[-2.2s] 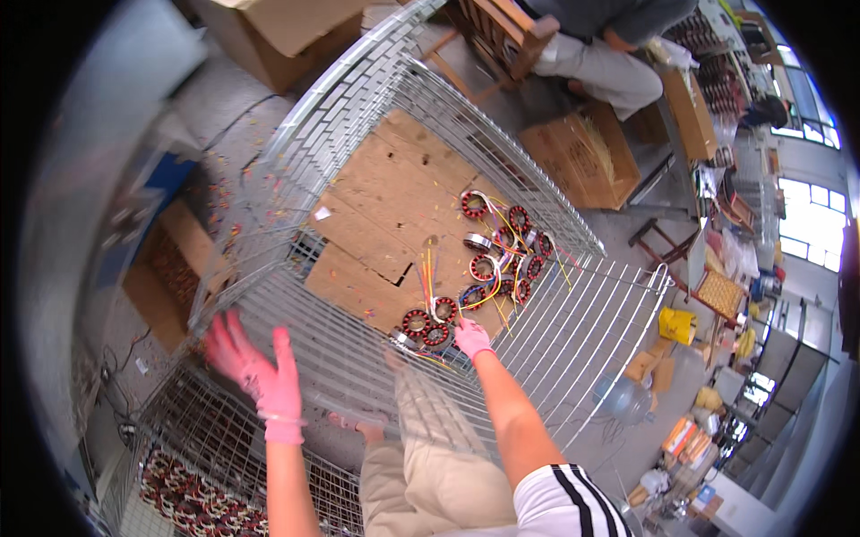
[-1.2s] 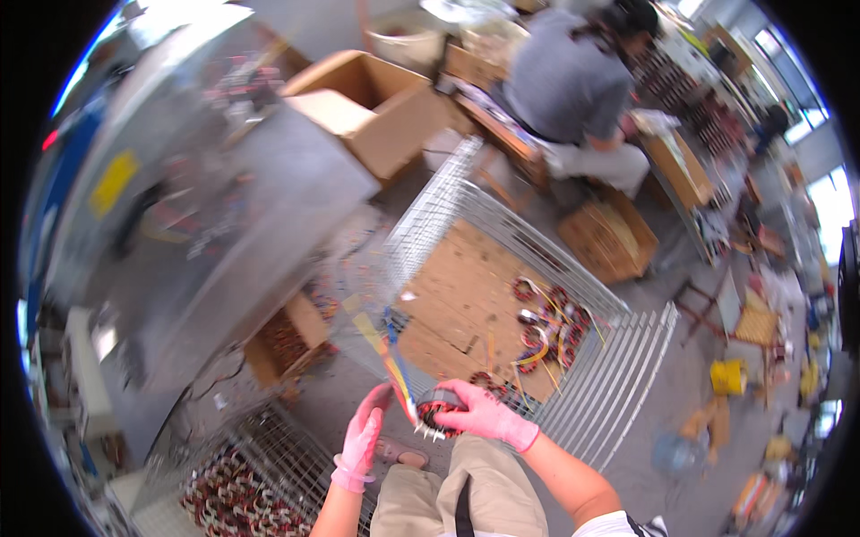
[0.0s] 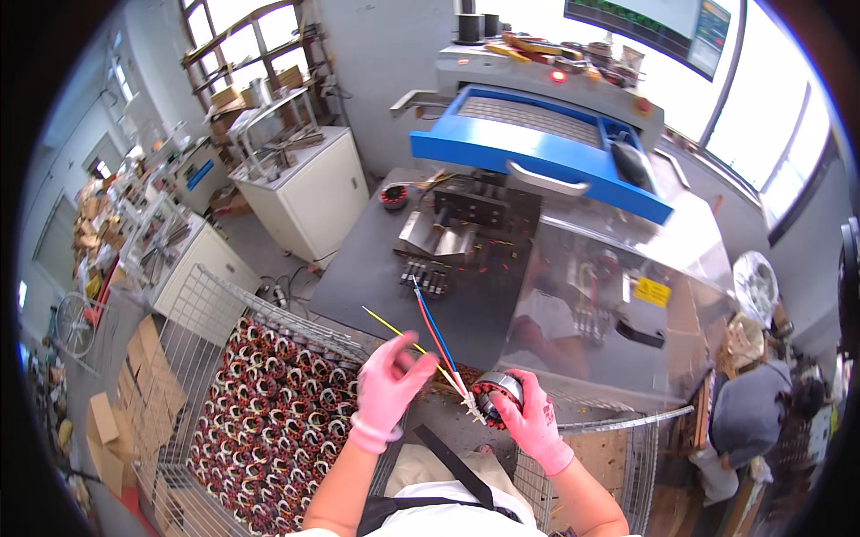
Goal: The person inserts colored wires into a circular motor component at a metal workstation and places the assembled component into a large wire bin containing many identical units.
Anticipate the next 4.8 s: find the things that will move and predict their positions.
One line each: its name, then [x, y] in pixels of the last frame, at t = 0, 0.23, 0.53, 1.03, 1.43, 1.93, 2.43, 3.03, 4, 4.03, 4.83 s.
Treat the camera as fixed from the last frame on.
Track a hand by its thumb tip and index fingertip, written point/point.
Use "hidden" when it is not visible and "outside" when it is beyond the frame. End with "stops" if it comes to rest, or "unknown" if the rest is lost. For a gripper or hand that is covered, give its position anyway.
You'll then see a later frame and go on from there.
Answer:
motor stator with colored wires: [497, 399] [448, 348] [424, 259] [436, 215] stops
left hand: [429, 361]/[415, 342] [359, 293]/[367, 298] [352, 292]/[359, 291] [397, 274]/[400, 267] [410, 296]/[412, 277] [412, 322]/[419, 301] [359, 201]/[376, 205] [410, 314]/[412, 287] [392, 270]/[400, 259] [393, 280]/[399, 266] [403, 314]/[397, 288]
right hand: [494, 396]/[509, 374] [451, 352]/[465, 330] [430, 270]/[443, 255] [443, 227]/[450, 213] [416, 251]/[417, 258] [423, 257]/[428, 258] [419, 247]/[421, 254] [421, 254]/[427, 256] [399, 243]/[396, 252] [401, 247]/[400, 253] [413, 261]/[420, 259]

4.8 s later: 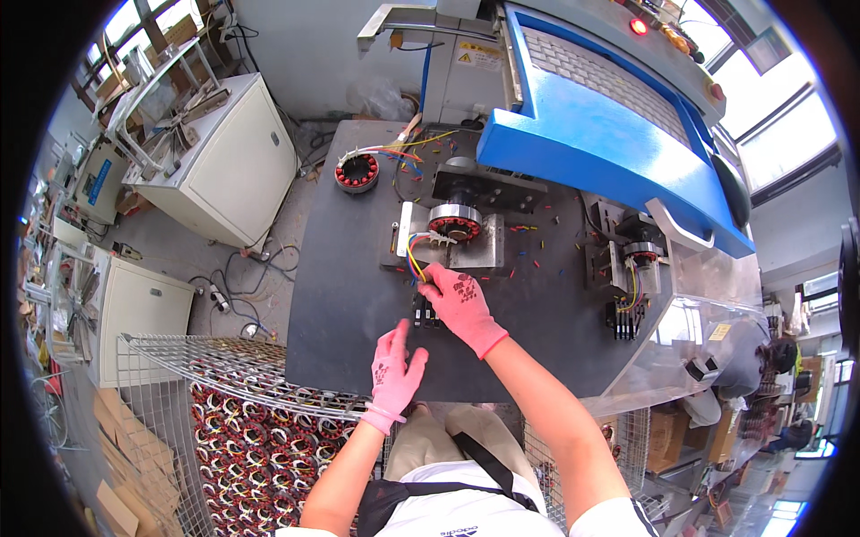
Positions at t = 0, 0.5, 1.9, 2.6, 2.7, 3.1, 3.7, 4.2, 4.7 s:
motor stator with colored wires: [642, 252] [642, 252] [642, 252] [653, 376] [650, 423] [585, 518] outside outside outside
clear sliding safety cover: [692, 326] [668, 309] [447, 297] stops
left hand: [419, 352]/[401, 319] [391, 338]/[369, 319] [615, 362]/[614, 331] [602, 384]/[627, 361] [608, 413]/[628, 387] [537, 508]/[570, 472] outside outside outside
right hand: [422, 286]/[428, 278] [730, 362]/[738, 354] [604, 327]/[619, 296] [653, 362]/[647, 345] [644, 389]/[644, 364] [596, 461]/[581, 455] outside outside outside

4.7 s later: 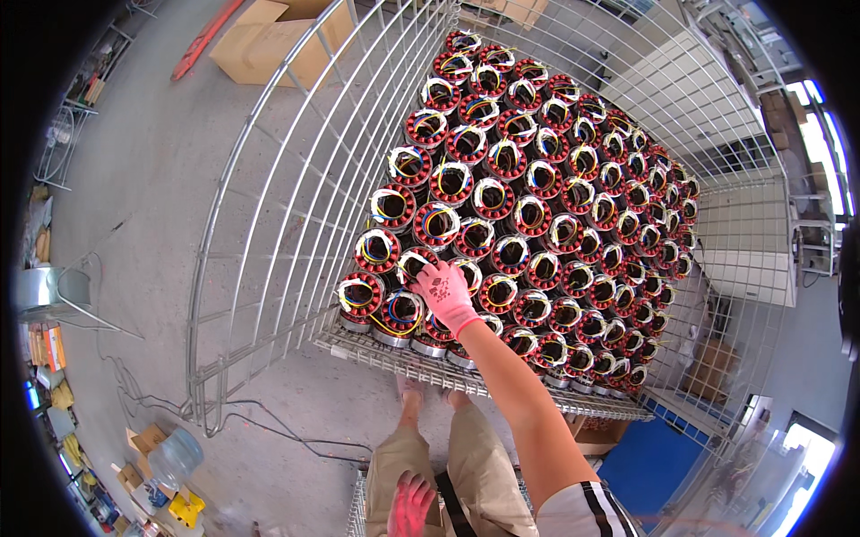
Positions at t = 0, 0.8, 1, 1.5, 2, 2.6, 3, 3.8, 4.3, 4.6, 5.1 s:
motor stator with colored wires: hidden hidden hidden hidden hidden [429, 497] [435, 515] outside outside outside outside
left hand: [395, 487]/[408, 472] [382, 480]/[396, 465] [380, 482]/[395, 464] [402, 488]/[412, 469] [497, 522]/[495, 501] outside outside outside [721, 518]/[707, 536] outside outside
right hand: [412, 286]/[423, 283] [417, 292]/[422, 249] [417, 290]/[421, 249] [447, 307]/[456, 280] outside [431, 488]/[427, 484] [441, 509]/[430, 502] outside outside outside outside

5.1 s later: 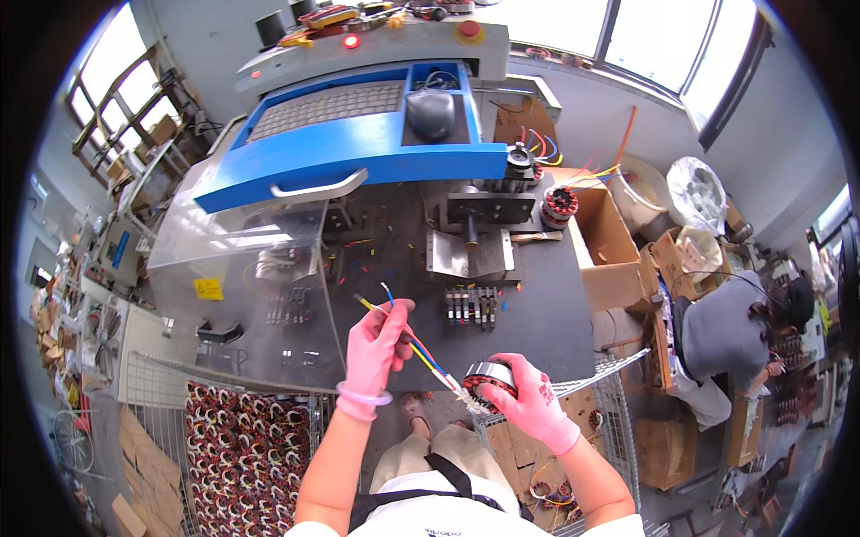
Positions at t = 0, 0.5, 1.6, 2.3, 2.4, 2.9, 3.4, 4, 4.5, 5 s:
motor stator with colored wires: [489, 387] [477, 376] [472, 318] [462, 236] stops
left hand: [400, 306]/[408, 306] [420, 317]/[419, 333] [390, 322]/[397, 324] [438, 305]/[435, 297] [449, 309]/[443, 298] [470, 356]/[468, 327] [422, 268]/[417, 265] [472, 356]/[463, 323] [465, 347]/[458, 327] [406, 270]/[444, 267]
right hand: [484, 388]/[496, 360] [484, 363]/[483, 353] [477, 315]/[485, 295] [471, 251]/[479, 240] [449, 275]/[453, 286] [466, 286]/[470, 281] [465, 286]/[468, 285] [462, 286]/[471, 284] [456, 296]/[462, 289] [445, 269]/[437, 287]

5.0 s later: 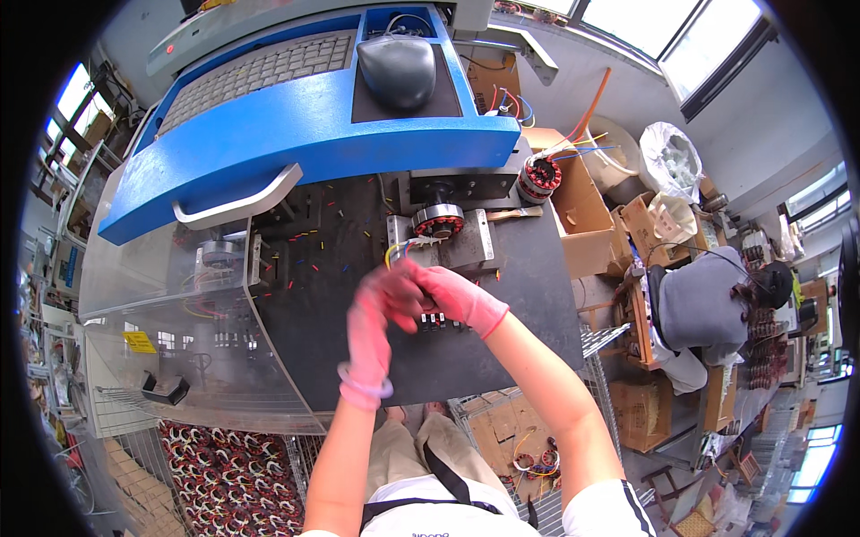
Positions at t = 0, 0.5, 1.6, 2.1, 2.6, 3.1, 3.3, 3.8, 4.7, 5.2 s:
motor stator with colored wires: [218, 255] [218, 255] [218, 255] [218, 255] [218, 255] [218, 255] [218, 255] [212, 260] [295, 525] outside
motor stator with colored wires: [438, 222] [438, 222] [430, 222] [421, 228] [421, 228] [421, 228] [421, 228] [421, 228] hidden hidden
clear sliding safety cover: [177, 329] [177, 329] [177, 329] [177, 329] [378, 309] [503, 273] [415, 307] [415, 307] hidden hidden
left hand: [360, 289]/[406, 271] [431, 365]/[419, 330] [436, 415]/[423, 384] [402, 448]/[396, 427] [278, 447]/[265, 433] [246, 364]/[233, 342] [246, 367]/[232, 347] [251, 367]/[238, 344] [274, 529]/[281, 509] outside
right hand: [406, 267]/[397, 289] [422, 290]/[429, 283] [452, 233]/[450, 195] [286, 437]/[282, 415] [556, 360]/[533, 373] [644, 340]/[645, 336] [267, 369]/[273, 321] [214, 267]/[215, 242] [248, 487]/[238, 476] outside

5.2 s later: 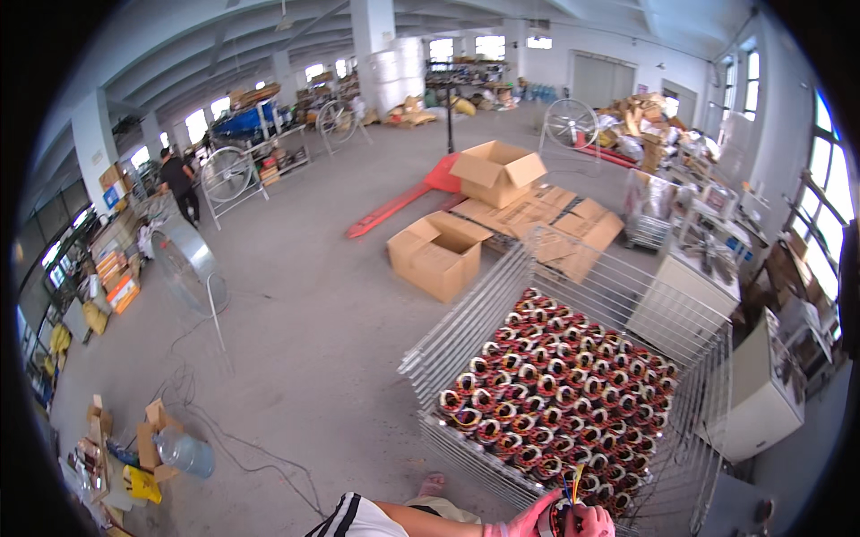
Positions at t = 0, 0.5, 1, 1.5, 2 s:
motor stator with colored wires: [564, 521] [468, 459] [473, 429] stops
left hand: [553, 493]/[578, 510] [462, 440]/[483, 451] [403, 481]/[412, 481] [399, 473]/[408, 477] [403, 469]/[413, 474]
right hand: [574, 512]/[579, 515] [458, 477]/[469, 474] [466, 443]/[470, 435] [461, 436]/[465, 429] [460, 433]/[464, 428]

